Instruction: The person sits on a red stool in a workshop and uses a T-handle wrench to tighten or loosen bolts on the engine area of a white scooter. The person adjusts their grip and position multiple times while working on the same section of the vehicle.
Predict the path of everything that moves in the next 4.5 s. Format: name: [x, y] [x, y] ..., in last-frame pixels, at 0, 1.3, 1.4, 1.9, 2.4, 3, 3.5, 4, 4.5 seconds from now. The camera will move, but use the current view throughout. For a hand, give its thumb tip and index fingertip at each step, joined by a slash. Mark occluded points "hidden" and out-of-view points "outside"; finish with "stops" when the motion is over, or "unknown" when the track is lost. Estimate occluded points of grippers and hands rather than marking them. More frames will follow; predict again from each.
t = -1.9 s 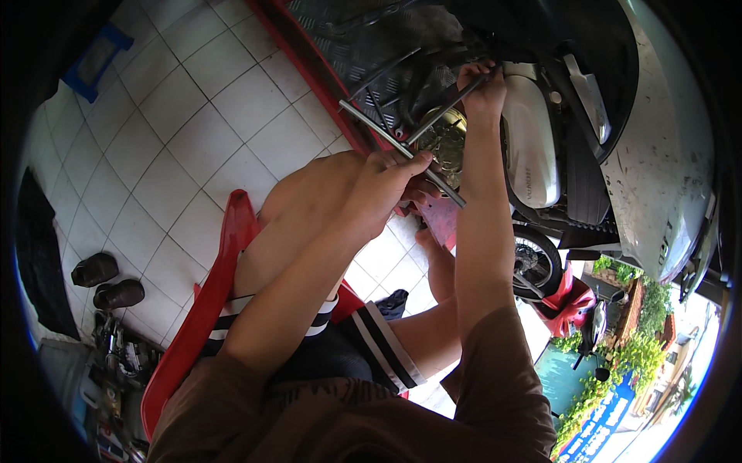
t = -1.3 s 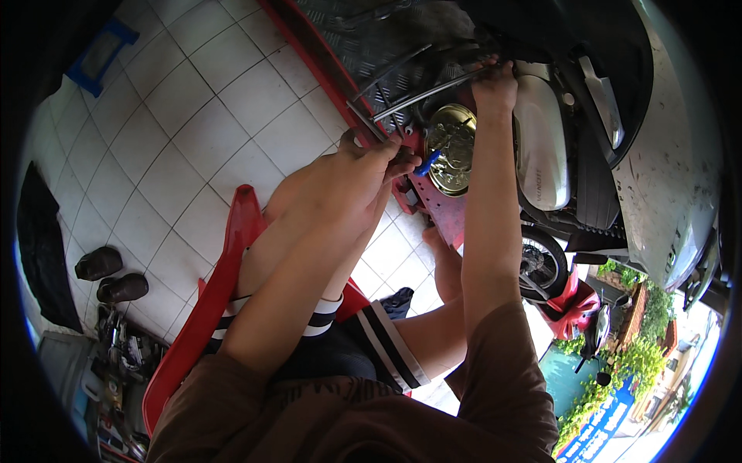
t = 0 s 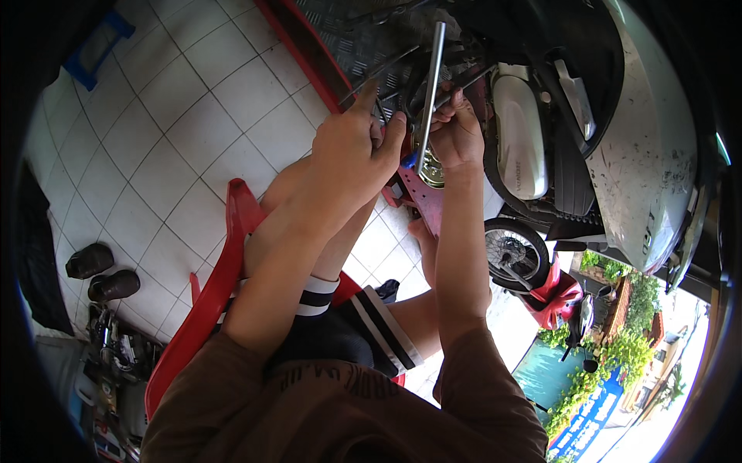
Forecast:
metal T-handle wrench: [436, 105] [445, 116] [442, 119] [435, 116] [432, 117] [448, 123] [446, 117] [459, 128] [444, 130]
left hand: [416, 134]/[412, 123] [412, 165]/[416, 130] [438, 180]/[443, 139] [440, 154]/[429, 111] [434, 147]/[444, 111] [454, 157]/[450, 144] [417, 147]/[406, 134] [449, 187]/[433, 148] [445, 204]/[456, 165]
right hand: [461, 89]/[446, 84] [470, 97]/[453, 94] [470, 97]/[454, 93] [467, 94]/[451, 91] [464, 93]/[452, 90] [457, 104]/[444, 102] [459, 101]/[448, 93] [467, 109]/[457, 100] [459, 106]/[449, 95]

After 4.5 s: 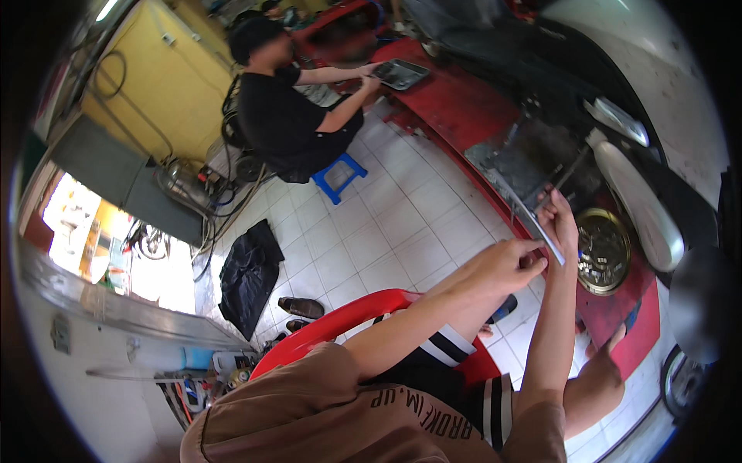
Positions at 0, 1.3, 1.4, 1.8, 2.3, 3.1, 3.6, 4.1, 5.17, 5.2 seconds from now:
metal T-handle wrench: [538, 210] [535, 218] [532, 214] [529, 221] [546, 286] [584, 284] [594, 258] [596, 230] [553, 183] [552, 184]
left hand: [540, 263]/[547, 230] [515, 231]/[521, 219] [516, 227]/[519, 221] [519, 234]/[516, 250] [535, 280]/[524, 282] [553, 312]/[549, 305] [569, 275]/[566, 273] [562, 237]/[559, 257] [545, 214]/[553, 176] [543, 207]/[543, 167]
right hand: [554, 190]/[547, 186] [573, 168]/[572, 160] [578, 158]/[583, 150] [585, 149]/[584, 146] [597, 248]/[592, 250] [609, 218]/[603, 216] [608, 148]/[606, 148] [610, 139]/[609, 140] [554, 183]/[547, 190] [556, 185]/[548, 189]

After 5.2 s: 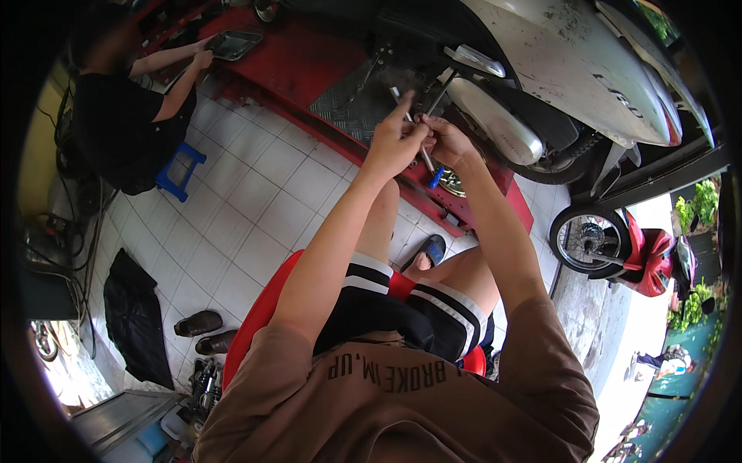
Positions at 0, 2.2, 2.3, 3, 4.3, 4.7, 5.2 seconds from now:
metal T-handle wrench: [425, 115] [435, 104] [439, 100] [430, 111] [427, 115] [420, 111] [416, 102]
left hand: [425, 134]/[417, 102] [424, 111]/[432, 111] [424, 112]/[431, 111] [424, 124]/[427, 136] [411, 132]/[395, 134] [434, 130]/[427, 141] [411, 109]/[394, 76]
right hand: [426, 115]/[419, 120] [363, 297]/[377, 291] [369, 303]/[381, 294] [444, 134]/[445, 149] [430, 104]/[422, 104] [431, 97]/[420, 95] [445, 82]/[421, 84]

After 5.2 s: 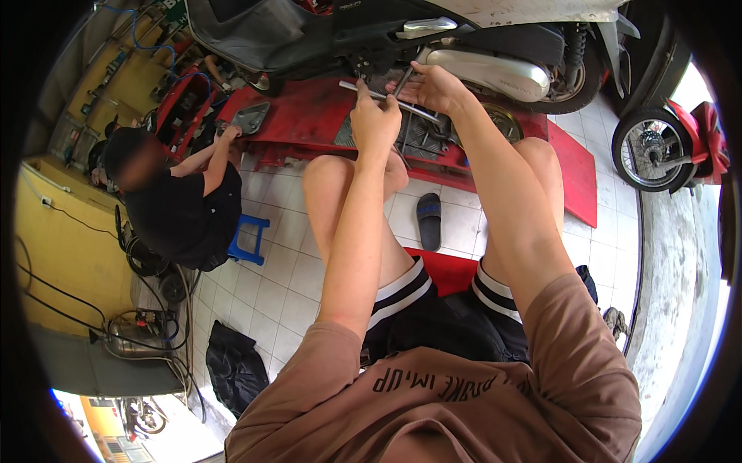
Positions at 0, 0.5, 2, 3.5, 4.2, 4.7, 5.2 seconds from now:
metal T-handle wrench: [397, 91] [392, 91] [394, 84] [396, 88] [388, 81] [391, 74] [392, 75]
left hand: [391, 99]/[365, 81] [406, 112]/[402, 120] [400, 100]/[375, 76] [396, 90]/[398, 102] [381, 83]/[374, 73] [424, 99]/[426, 87] [398, 96]/[390, 92]
right hand: [411, 62]/[395, 75] [415, 59]/[394, 72] [442, 47]/[413, 63] [427, 52]/[406, 69] [426, 52]/[402, 69] [432, 45]/[400, 52] [428, 46]/[397, 58]

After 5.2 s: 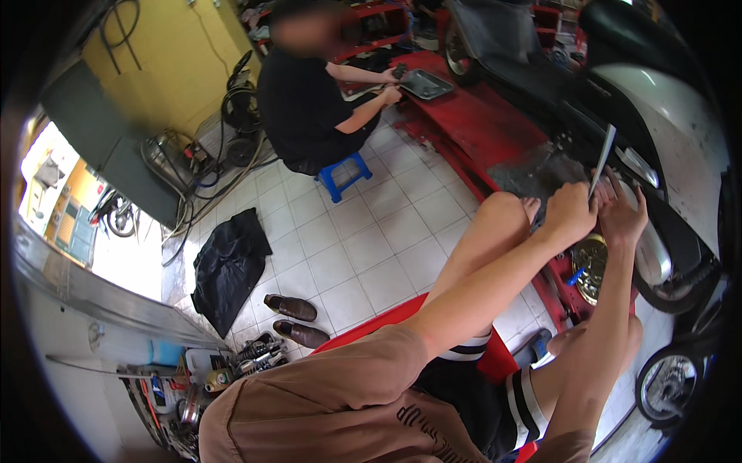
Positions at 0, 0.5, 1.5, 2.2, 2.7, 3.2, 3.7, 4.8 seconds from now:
metal T-handle wrench: [596, 179] [589, 186] [598, 223] [606, 217] [603, 211] [604, 216] [597, 210] [594, 213]
left hand: [590, 201]/[585, 191] [590, 194]/[582, 166] [593, 236]/[591, 236] [602, 231]/[592, 234] [599, 222]/[591, 228] [598, 228]/[591, 230] [596, 227]/[588, 228] [595, 204]/[591, 227]
right hand: [634, 184]/[604, 167] [631, 185]/[600, 170] [623, 193]/[611, 192] [619, 195]/[610, 196] [607, 199]/[601, 196] [602, 203]/[595, 202] [599, 200]/[593, 200] [611, 201]/[603, 198]

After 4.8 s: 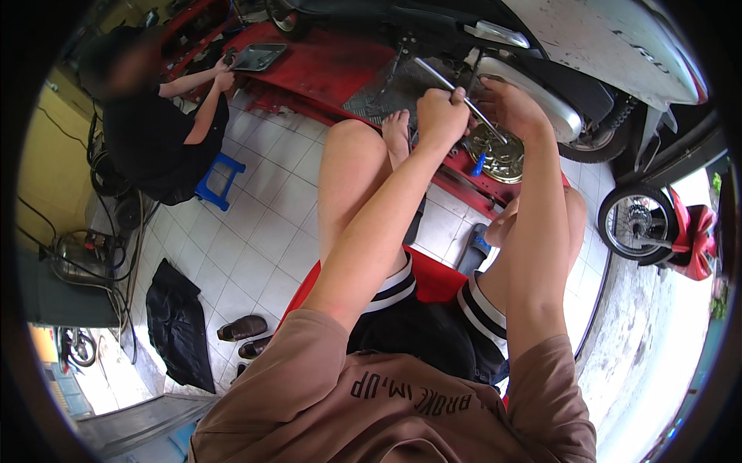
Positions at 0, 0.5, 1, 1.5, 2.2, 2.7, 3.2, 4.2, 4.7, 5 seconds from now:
metal T-handle wrench: [467, 98] [446, 83] [455, 76] [443, 69] [462, 73] [446, 77] [459, 79] [464, 80] [467, 72] [501, 90]
left hand: [464, 89]/[469, 114] [435, 71]/[438, 90] [456, 119]/[466, 110] [450, 92]/[456, 55] [481, 107]/[483, 97] [454, 101]/[439, 88] [448, 116]/[445, 94] [463, 107]/[461, 103] [466, 113]/[464, 107] [489, 123]/[489, 123]
right hand: [483, 79]/[474, 81] [448, 71]/[444, 80] [459, 60]/[463, 71] [453, 62]/[456, 73] [474, 64]/[461, 66] [456, 61]/[446, 64] [465, 62]/[466, 74] [470, 61]/[474, 63] [473, 49]/[475, 58] [491, 48]/[495, 58]

